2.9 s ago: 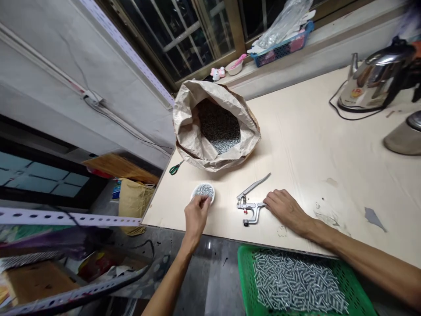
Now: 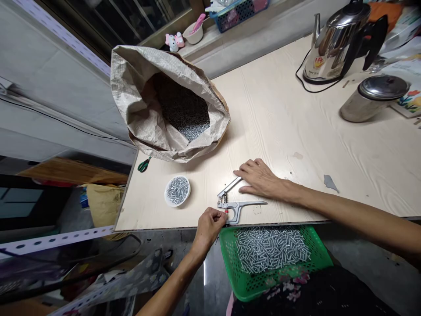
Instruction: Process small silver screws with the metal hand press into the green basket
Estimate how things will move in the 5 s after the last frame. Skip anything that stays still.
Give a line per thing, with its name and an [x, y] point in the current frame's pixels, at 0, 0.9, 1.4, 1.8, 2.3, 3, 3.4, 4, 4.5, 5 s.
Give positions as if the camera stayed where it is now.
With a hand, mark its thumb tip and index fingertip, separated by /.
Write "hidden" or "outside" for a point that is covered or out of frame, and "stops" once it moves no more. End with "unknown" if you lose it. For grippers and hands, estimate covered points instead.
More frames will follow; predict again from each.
metal hand press: [234, 202] [238, 198] [247, 192] [233, 197] [232, 192] [234, 188] [238, 180] [233, 191] [233, 193] [234, 199]
small silver screw: hidden hidden hidden hidden hidden hidden hidden [196, 196] [226, 205] [230, 215]
left hand: [226, 215]/[225, 221] [237, 209]/[232, 194] [250, 194]/[248, 192] [215, 198]/[214, 204] [223, 204]/[221, 210] [221, 231]/[225, 225] [177, 188]/[177, 193] [196, 198]/[196, 194] [228, 204]/[226, 208] [235, 215]/[228, 222]
right hand: [240, 189]/[239, 177] [254, 206]/[250, 192] [252, 191]/[253, 193] [247, 203]/[244, 193] [242, 195]/[245, 196] [246, 190]/[248, 192] [247, 185]/[251, 186] [246, 191]/[247, 193] [246, 191]/[246, 195] [245, 196]/[248, 198]

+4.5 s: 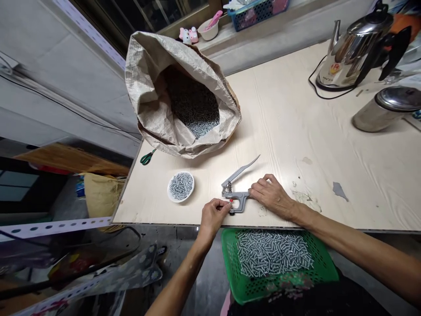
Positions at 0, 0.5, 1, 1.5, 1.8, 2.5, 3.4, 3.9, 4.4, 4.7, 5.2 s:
metal hand press: [238, 192] [238, 199] [244, 201] [243, 200] [244, 200] [254, 190] [239, 190] stops
small silver screw: [231, 205] [235, 215] [237, 216] [236, 214] [237, 215] hidden hidden hidden hidden hidden hidden
left hand: [233, 203]/[230, 207] [240, 215]/[232, 221] [242, 215]/[235, 221] [243, 216]/[235, 220] [240, 215]/[236, 219] [257, 196]/[255, 184] [231, 200]/[228, 206] [181, 188]/[183, 189] [178, 184]/[178, 188] [209, 205]/[212, 207] [225, 200]/[224, 202]
right hand: [253, 191]/[251, 195] [250, 197]/[253, 199] [244, 179]/[246, 177] [257, 205]/[244, 172] [258, 203]/[249, 181] [261, 194]/[260, 187] [251, 191]/[252, 193] [252, 191]/[254, 193] [251, 191]/[253, 192] [252, 189]/[254, 192] [254, 187]/[254, 191]

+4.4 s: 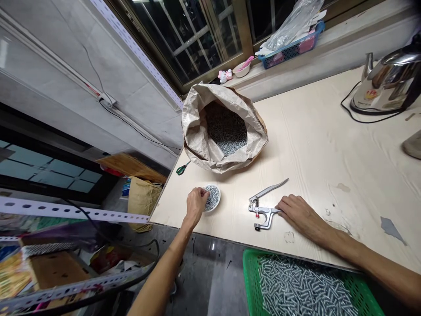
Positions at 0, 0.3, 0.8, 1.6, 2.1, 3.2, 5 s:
metal hand press: [264, 207] [264, 207] [265, 205] [266, 206] [268, 212] [276, 218] [279, 217]
small silver screw: hidden hidden [250, 216] [259, 219] [262, 228] hidden [276, 234]
left hand: [208, 194]/[208, 197] [235, 218]/[237, 221] [250, 215]/[249, 217] [265, 220]/[257, 222] [269, 230]/[257, 230] unknown
right hand: [278, 210]/[280, 213] [279, 209]/[281, 212] [281, 207]/[282, 211] [281, 207]/[282, 213] [279, 213]/[281, 213] [281, 196]/[280, 195] [298, 221]/[297, 224]

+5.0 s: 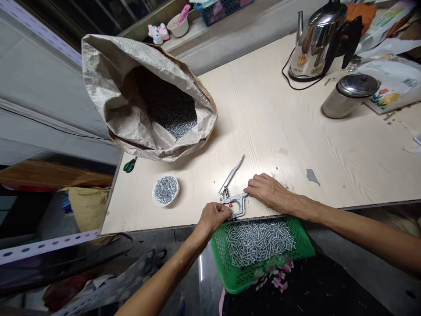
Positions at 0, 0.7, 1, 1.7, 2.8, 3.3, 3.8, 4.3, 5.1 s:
metal hand press: [234, 193] [236, 194] [236, 194] [242, 184] [227, 185] [227, 191] stops
small silver screw: hidden hidden hidden hidden hidden hidden hidden [199, 197] [222, 203]
left hand: [233, 212]/[226, 219] [235, 211]/[228, 218] [234, 210]/[229, 219] [243, 189]/[241, 180] [225, 199]/[222, 206] [202, 214]/[203, 213] [167, 183]/[172, 182] [200, 200]/[200, 195] [225, 201]/[220, 208]
right hand: [250, 192]/[249, 194] [252, 197]/[236, 171] [254, 199]/[243, 176] [249, 186]/[248, 182] [241, 187]/[241, 190] [242, 190]/[241, 195] [242, 189]/[240, 193] [242, 186]/[239, 189] [241, 186]/[242, 190]

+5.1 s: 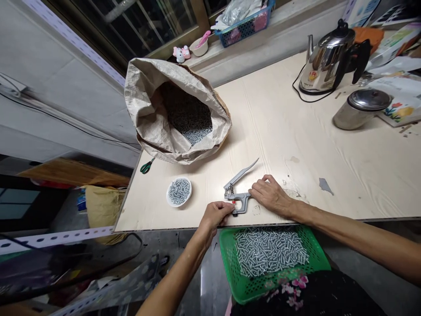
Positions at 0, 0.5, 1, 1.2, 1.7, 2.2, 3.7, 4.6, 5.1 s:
metal hand press: [239, 193] [239, 194] [241, 197] [245, 199] [244, 197] [246, 199] [250, 201] [237, 184] [237, 189]
small silver screw: [234, 206] [234, 209] [237, 212] [241, 215] [241, 214] [242, 215] [242, 214] hidden hidden
left hand: [237, 204]/[231, 211] [236, 207]/[230, 212] [240, 213]/[234, 217] [244, 215]/[238, 219] [246, 214]/[238, 219] [247, 214]/[240, 220] [244, 210]/[241, 215] [252, 196]/[254, 187] [232, 196]/[234, 189]
right hand: [253, 190]/[253, 195] [252, 191]/[254, 195] [252, 196]/[254, 198] [249, 184]/[247, 182] [257, 200]/[245, 174] [263, 201]/[256, 183] [263, 204]/[252, 183] [257, 185]/[256, 179] [254, 166]/[255, 171]

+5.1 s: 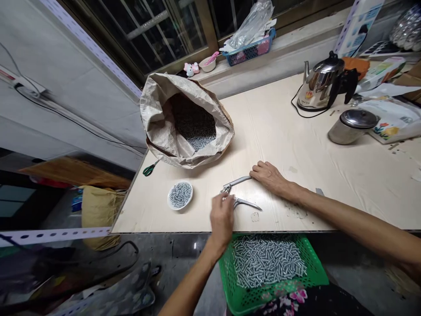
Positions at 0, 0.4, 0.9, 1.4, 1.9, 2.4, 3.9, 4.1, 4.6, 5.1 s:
metal hand press: [237, 194] [236, 193] [237, 190] [236, 194] [236, 194] [235, 192] [242, 207] stops
small silver screw: hidden hidden hidden hidden hidden [196, 194] [234, 219] stops
left hand: [232, 201]/[234, 194] [224, 196]/[226, 195] [224, 196]/[226, 196] [181, 204]/[182, 204] [173, 200]/[174, 199] [195, 194]/[197, 195] [234, 219]/[232, 225] stops
right hand: [254, 173]/[254, 178] [252, 169]/[253, 174] [252, 167]/[251, 172] [250, 172]/[251, 176] [251, 172]/[250, 175] [250, 170]/[251, 174] [255, 179]/[251, 182] [254, 178]/[252, 182] [264, 220]/[250, 183] [264, 213]/[256, 191]

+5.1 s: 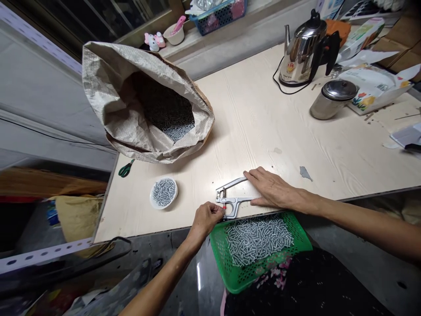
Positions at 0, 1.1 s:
metal hand press: [232, 197] [228, 181]
left hand: [222, 212]/[222, 219] [228, 185]/[224, 173]
right hand: [252, 200]/[242, 179] [235, 188]/[229, 176]

